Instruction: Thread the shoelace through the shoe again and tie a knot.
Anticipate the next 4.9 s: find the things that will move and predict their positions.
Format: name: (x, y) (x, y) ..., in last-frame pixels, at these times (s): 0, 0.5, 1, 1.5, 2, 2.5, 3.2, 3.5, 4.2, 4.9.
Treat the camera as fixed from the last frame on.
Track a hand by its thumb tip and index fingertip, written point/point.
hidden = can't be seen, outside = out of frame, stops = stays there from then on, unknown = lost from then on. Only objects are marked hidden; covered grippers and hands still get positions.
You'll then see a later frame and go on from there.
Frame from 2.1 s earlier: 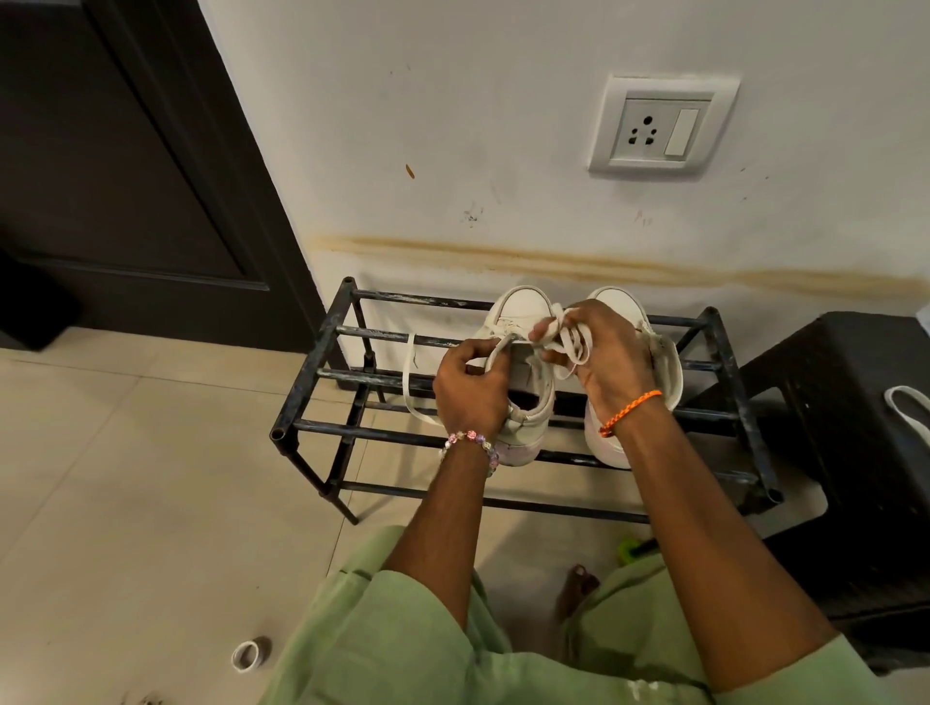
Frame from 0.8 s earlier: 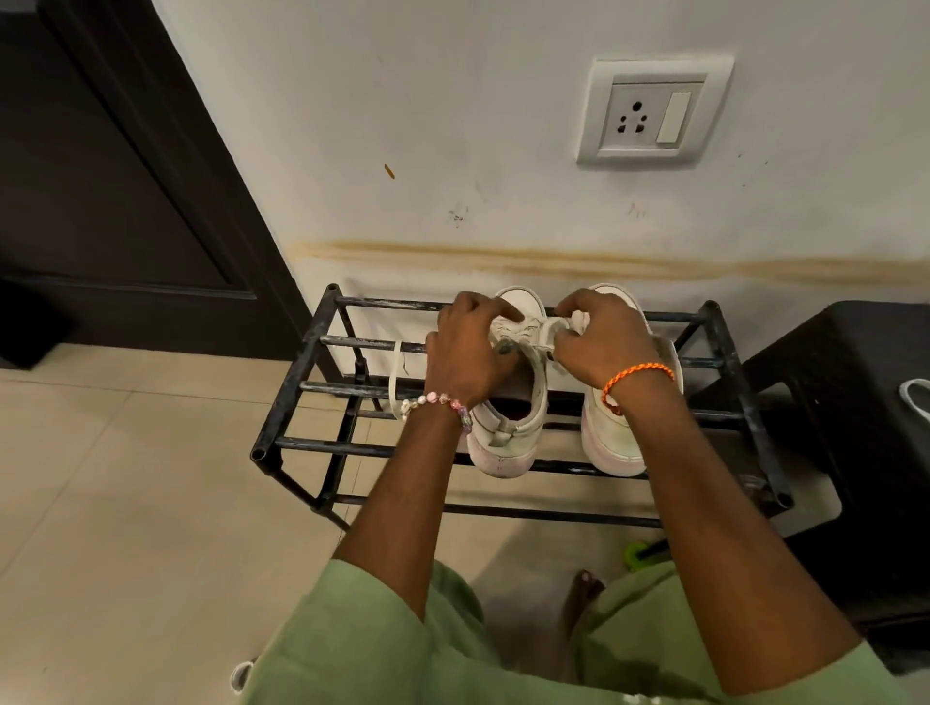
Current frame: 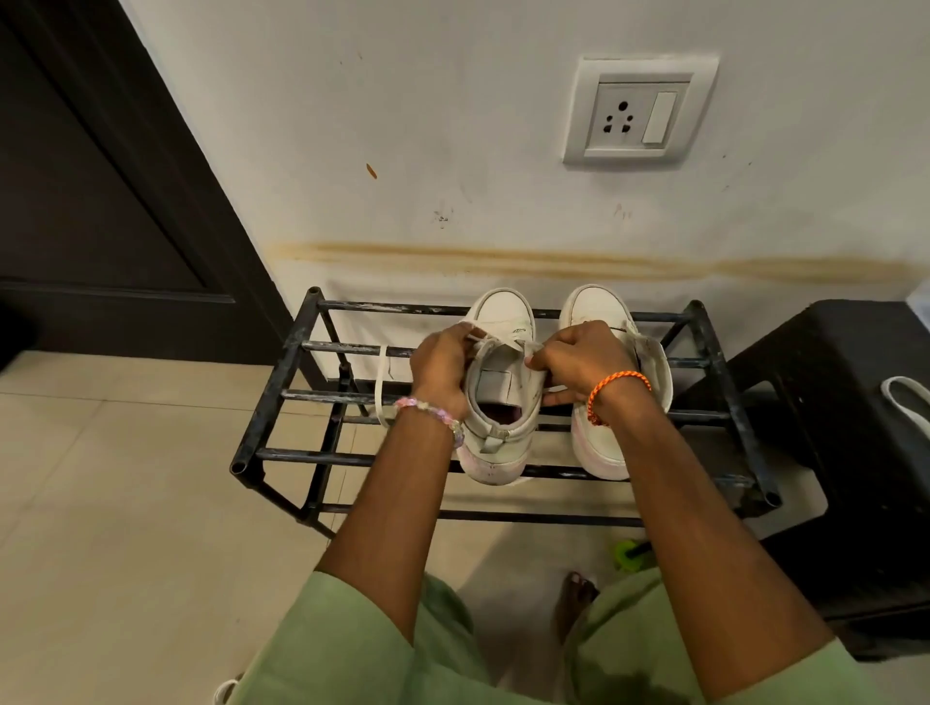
white shoelace: (494, 336) (517, 348) (526, 315) (517, 346) (526, 326) (516, 346) (500, 327) (518, 346) (503, 324) (525, 309)
left hand: (478, 330)/(487, 333) (523, 352)/(517, 341) (528, 291)/(526, 280) (516, 340)/(518, 338) (524, 324)/(532, 317) (516, 338)/(518, 336) (481, 287)/(491, 291) (520, 338)/(517, 332) (510, 310)/(504, 308) (524, 296)/(525, 290)

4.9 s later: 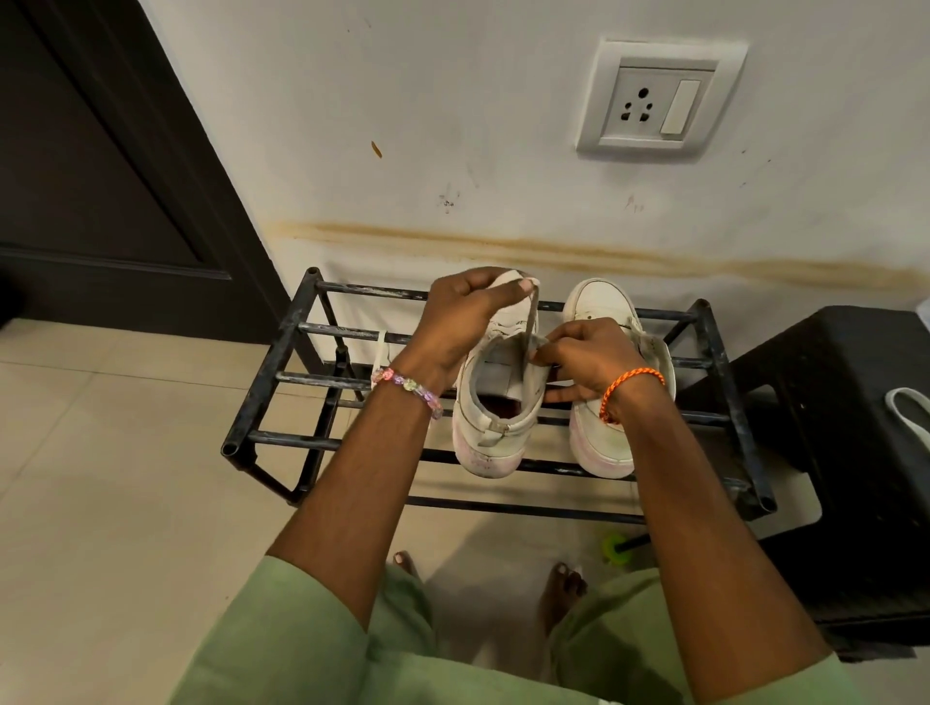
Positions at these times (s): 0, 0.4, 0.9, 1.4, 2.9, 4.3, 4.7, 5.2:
white shoelace: (530, 302) (516, 338) (524, 333) (438, 374) (505, 344) (523, 302) (518, 342) (526, 342)
left hand: (530, 289)/(532, 282) (528, 332)/(521, 324) (536, 329)/(537, 330) (437, 278)/(405, 275) (475, 359)/(471, 336) (484, 355)/(472, 344) stops
right hand: (533, 359)/(532, 352) (535, 360)/(531, 354) (536, 360)/(534, 351) (534, 356)/(534, 352) (493, 353)/(498, 345) (544, 283)/(550, 276) (510, 345)/(506, 340) (513, 349)/(506, 354)

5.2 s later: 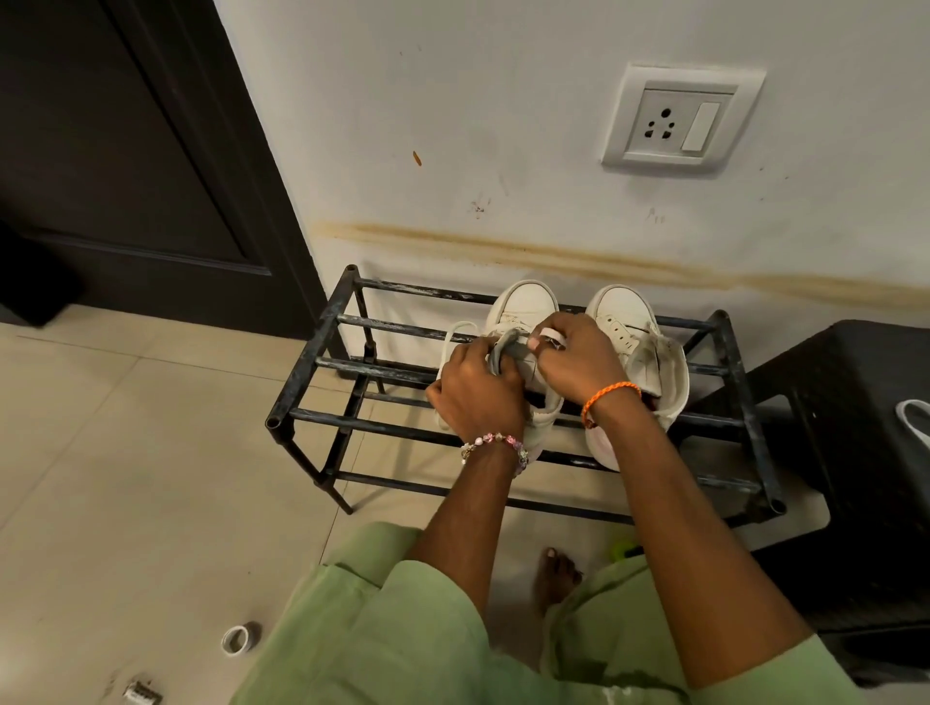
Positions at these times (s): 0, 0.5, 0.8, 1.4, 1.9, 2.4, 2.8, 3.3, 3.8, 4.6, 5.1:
white shoelace: (546, 337) (550, 328) (521, 332) (561, 331) (528, 334) (572, 345) (538, 327) (546, 331) (516, 320) (546, 332) (528, 318)
left hand: (501, 349)/(493, 337) (499, 348)/(493, 337) (501, 348)/(494, 338) (500, 351)/(491, 338) (500, 349)/(493, 339) (501, 353)/(497, 342) (530, 335)/(541, 314) (541, 317)/(536, 313) (499, 311)/(503, 311) (539, 330)/(539, 328) (531, 291)/(531, 298)
right hand: (534, 344)/(527, 347) (550, 308)/(541, 313) (524, 333)/(528, 335) (574, 319)/(559, 321) (524, 337)/(524, 337) (602, 298)/(593, 312) (539, 332)/(550, 321) (555, 342)/(555, 339) stops

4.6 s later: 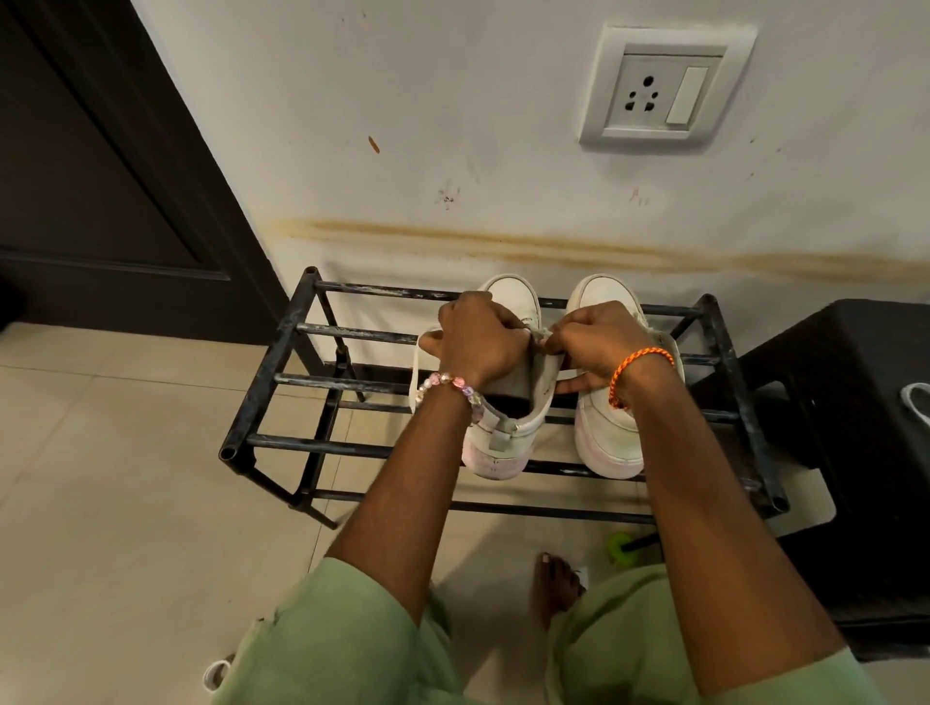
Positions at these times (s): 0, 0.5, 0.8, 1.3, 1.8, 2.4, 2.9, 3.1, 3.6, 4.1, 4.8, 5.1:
white shoelace: (529, 331) (508, 319) (539, 333) (533, 285) (526, 332) (497, 307) (520, 329) (516, 321) (491, 321) (525, 332) (463, 321) (496, 323)
left hand: (521, 330)/(521, 328) (510, 289)/(510, 297) (537, 329)/(525, 339) (525, 262)/(535, 257) (528, 324)/(524, 321) (488, 273)/(495, 277) (525, 327)/(518, 323) (531, 324)/(525, 320) (466, 293)/(471, 297) (525, 332)/(526, 328) (425, 293)/(437, 303) (507, 334)/(490, 298)
right hand: (541, 348)/(540, 342) (544, 348)/(540, 342) (547, 346)/(542, 340) (542, 349)/(542, 341) (542, 349)/(541, 339) (541, 349)/(541, 340) (540, 349)/(540, 340) (542, 350)/(543, 340) (541, 350)/(543, 339) (542, 349)/(542, 339) (544, 349)/(545, 339) (530, 338)/(519, 308)

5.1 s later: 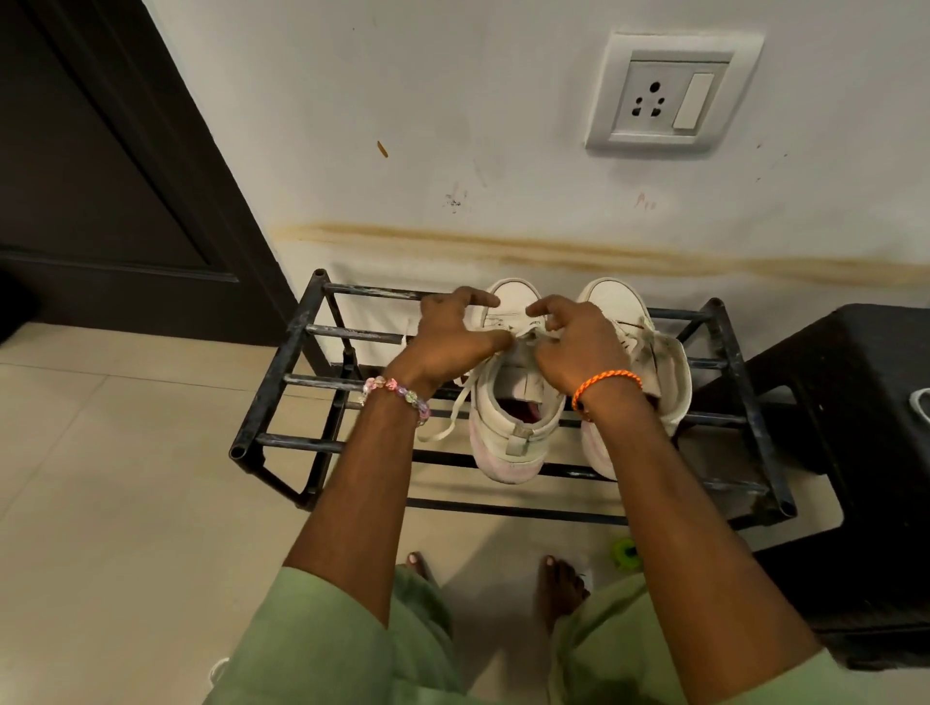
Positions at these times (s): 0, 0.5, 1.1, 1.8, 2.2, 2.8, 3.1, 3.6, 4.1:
white shoelace: (501, 326) (507, 335) (509, 335) (511, 332) (543, 320) (531, 327) (549, 294) (520, 339) (549, 283)
left hand: (512, 337)/(496, 301) (503, 359)/(497, 339) (489, 366)/(488, 339) (494, 359)/(492, 340) stops
right hand: (536, 340)/(525, 311) (519, 337)/(521, 333) (527, 309)/(511, 344) (518, 329)/(516, 333) (561, 275)/(561, 283) (521, 324)/(517, 323) (560, 265)/(563, 268) (518, 341)/(515, 334) (562, 263)/(571, 261)

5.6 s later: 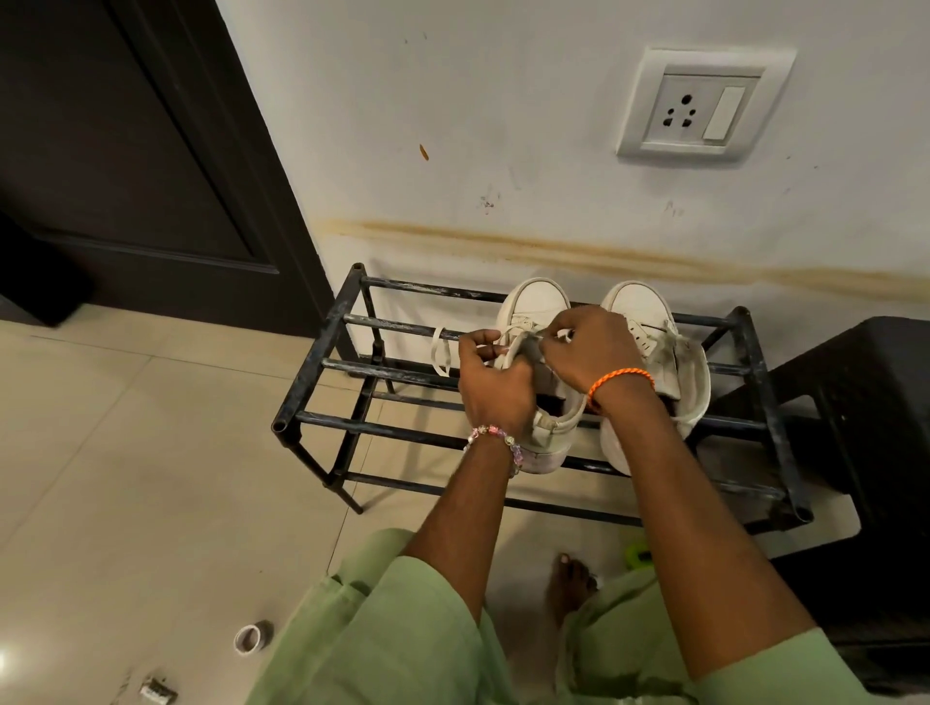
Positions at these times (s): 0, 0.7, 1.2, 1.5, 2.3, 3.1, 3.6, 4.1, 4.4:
white shoelace: (535, 331) (587, 329) (559, 326) (564, 325) (560, 318) (567, 325) (564, 324) (538, 276) (560, 326)
left hand: (521, 354)/(502, 337) (521, 344)/(513, 342) (545, 325)/(550, 308) (544, 324)/(557, 307) (556, 323)/(554, 319) (552, 322)/(558, 314) (565, 328)/(562, 329) (532, 257)/(542, 255) (565, 320)/(559, 316)
right hand: (547, 332)/(544, 332) (595, 309)/(594, 285) (551, 340)/(560, 339) (579, 337)/(573, 342) stops

